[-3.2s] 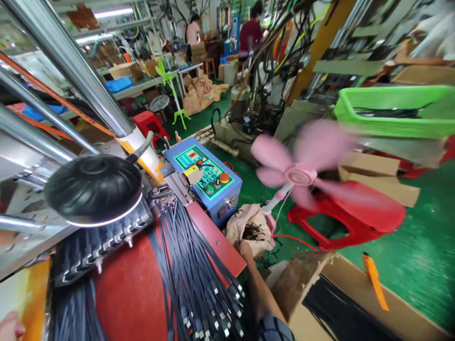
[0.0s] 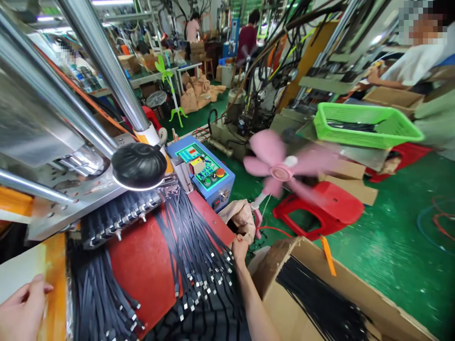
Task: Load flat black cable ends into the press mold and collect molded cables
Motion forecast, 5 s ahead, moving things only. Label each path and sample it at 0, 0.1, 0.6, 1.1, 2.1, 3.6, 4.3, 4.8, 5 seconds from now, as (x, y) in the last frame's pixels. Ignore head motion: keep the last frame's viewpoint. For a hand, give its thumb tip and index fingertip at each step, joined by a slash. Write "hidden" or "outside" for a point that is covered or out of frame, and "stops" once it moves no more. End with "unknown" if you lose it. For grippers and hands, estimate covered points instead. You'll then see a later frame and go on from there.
bunch of molded black cables: (119, 213) (119, 213) (119, 213) (119, 213) (119, 213) outside outside outside outside

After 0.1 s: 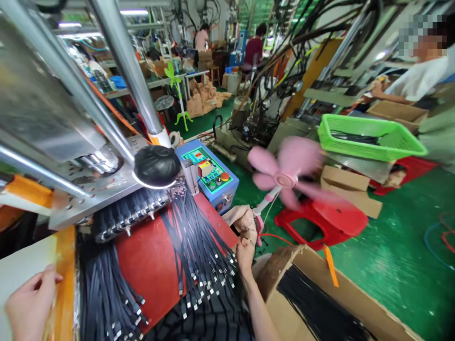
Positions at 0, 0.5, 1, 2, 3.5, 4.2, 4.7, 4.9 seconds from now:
bunch of molded black cables: (129, 210) (129, 210) (129, 210) (129, 210) outside outside outside outside

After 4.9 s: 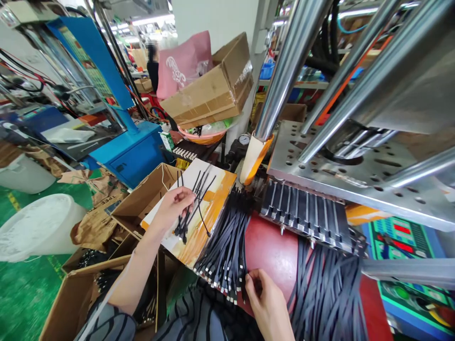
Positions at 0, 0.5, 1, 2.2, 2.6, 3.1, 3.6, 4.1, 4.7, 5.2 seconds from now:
bunch of molded black cables: (192, 203) (195, 200) (206, 205) stops
flat black cable: (245, 252) (255, 265) (251, 270) (285, 285) (268, 285) (292, 306) (290, 301) (285, 302) (290, 297) (285, 294)
flat black cable: hidden hidden hidden (294, 291) (267, 276) (298, 299) (296, 298) (289, 309) (307, 304) (297, 310)
left hand: (197, 195)/(195, 199) (195, 202)/(192, 197) (254, 280)/(259, 288) (297, 294)/(299, 311) (273, 294)/(279, 304) (285, 330)/outside (285, 315)/(281, 328) (321, 291)/(314, 294) (329, 298)/(315, 291) (326, 299)/(317, 289)
right hand: (247, 275)/(248, 285) (257, 291)/(259, 306) unknown

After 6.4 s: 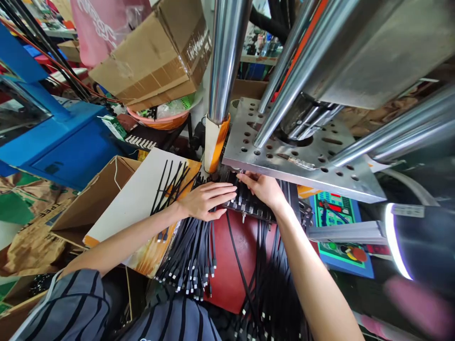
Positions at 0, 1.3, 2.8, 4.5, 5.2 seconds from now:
flat black cable: hidden hidden hidden (228, 265) (245, 278)
left hand: (222, 209)/(237, 199) (233, 217)/(239, 200) (239, 179)/(238, 174) (235, 287)/(228, 304) (258, 271)/(255, 264)
right hand: (237, 173)/(243, 182) (238, 178)/(238, 175) (251, 180)/(244, 171) unknown

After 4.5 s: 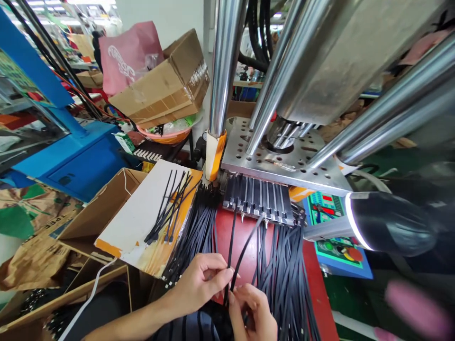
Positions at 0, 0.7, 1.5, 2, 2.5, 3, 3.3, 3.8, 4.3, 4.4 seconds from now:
flat black cable: (230, 254) (249, 265) (238, 256) (246, 195) (249, 192) (250, 193) (256, 195) (252, 199) (247, 193) (244, 193)
flat black cable: hidden (249, 281) (241, 258) (253, 196) (255, 194) (258, 196) (262, 196) (259, 199) (254, 195) (251, 194)
left hand: (237, 269)/(231, 289) (255, 253)/(254, 252) (262, 225)/(255, 232) (241, 181)/(244, 174) (242, 213)/(249, 206) (251, 226)/(254, 205) (255, 213)/(255, 193) (255, 181)/(254, 178) (203, 212)/(210, 205) (194, 216)/(199, 211)

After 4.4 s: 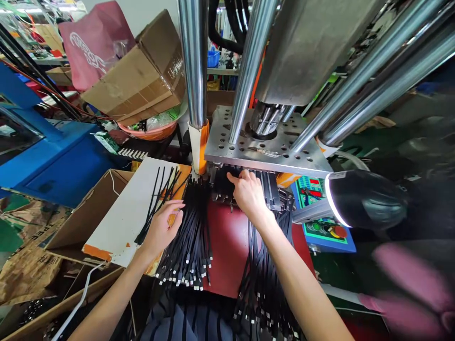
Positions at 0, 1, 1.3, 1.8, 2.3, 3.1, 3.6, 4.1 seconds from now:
flat black cable: hidden (200, 225) (223, 259) (235, 258) (233, 259) (237, 265) (230, 252) (246, 185)
flat black cable: hidden (255, 247) (246, 256) (237, 265) (236, 261) (246, 264) (234, 252) (250, 210)
left hand: (183, 212)/(188, 206) (202, 229)/(192, 240) (232, 262)/(219, 267) (243, 260)/(240, 276) (242, 246)/(239, 245) (251, 248)/(248, 251) (256, 220)/(248, 223) (249, 178)/(244, 182)
right hand: (238, 184)/(228, 174) (255, 250)/(256, 261) (249, 255)/(251, 268) (234, 281)/(238, 296) (229, 261)/(236, 280) (240, 265)/(233, 261) (224, 265)/(234, 285) (258, 223)/(267, 239)

